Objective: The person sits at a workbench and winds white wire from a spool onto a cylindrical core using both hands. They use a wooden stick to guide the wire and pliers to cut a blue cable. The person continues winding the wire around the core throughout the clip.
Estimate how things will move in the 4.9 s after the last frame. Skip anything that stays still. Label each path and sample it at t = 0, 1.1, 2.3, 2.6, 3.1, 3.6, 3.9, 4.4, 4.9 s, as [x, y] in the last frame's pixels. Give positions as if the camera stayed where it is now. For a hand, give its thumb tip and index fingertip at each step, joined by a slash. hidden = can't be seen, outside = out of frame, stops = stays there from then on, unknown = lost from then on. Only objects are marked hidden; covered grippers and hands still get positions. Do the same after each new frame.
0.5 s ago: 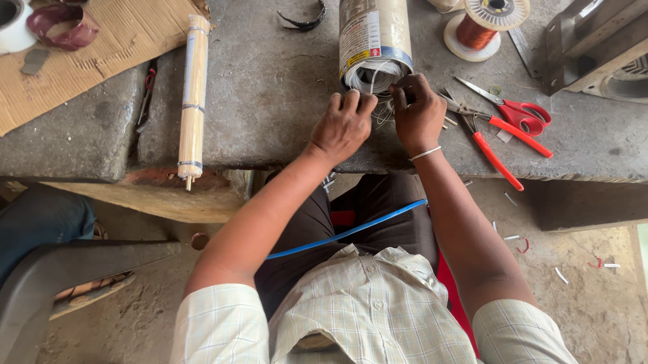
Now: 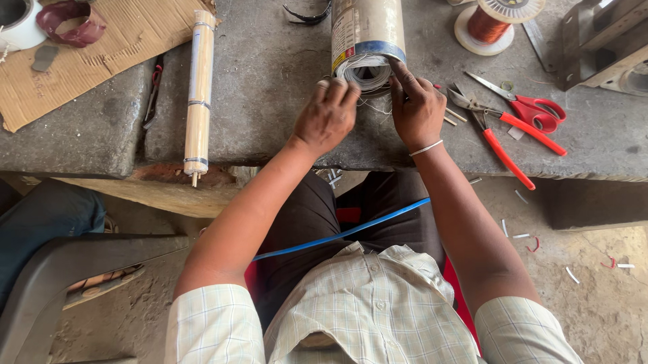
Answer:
metal cylindrical motor core with label: [368, 42] [356, 45] [399, 39] stops
white lead wires: [377, 105] [371, 85] [379, 104] [391, 105] [399, 108] [417, 108] [429, 105] [427, 102] [423, 102]
left hand: [347, 105]/[340, 98] [351, 98]/[351, 92] [367, 113]/[368, 106] [372, 116]/[381, 108] [378, 119]/[386, 113] [402, 127]/[412, 120] [411, 124]/[429, 117] [416, 110]/[417, 102] [415, 105]/[411, 100]
right hand: [392, 80]/[396, 59] [376, 77]/[387, 80] [389, 108]/[398, 91] [397, 110]/[398, 99] [397, 118]/[393, 122] [407, 130]/[428, 112] [421, 125]/[450, 107] [518, 86]/[521, 81] [504, 91]/[513, 75]

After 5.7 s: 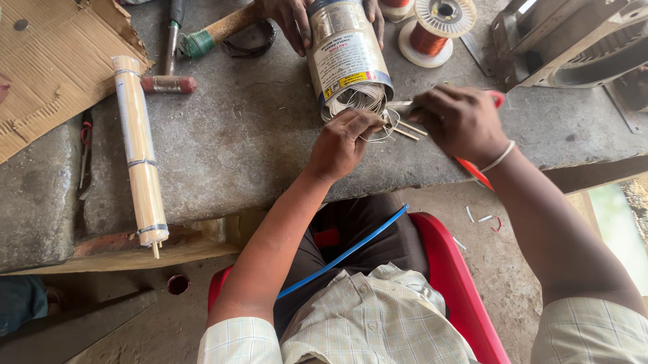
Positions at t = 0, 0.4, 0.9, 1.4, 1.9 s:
red-handled scissors: [456, 102] [442, 103] [443, 102] [443, 122] [443, 165]
right hand: [412, 113]/[415, 106] [388, 131]/[402, 117] [381, 131]/[404, 124] [378, 149]/[411, 142] [405, 138]/[418, 130]

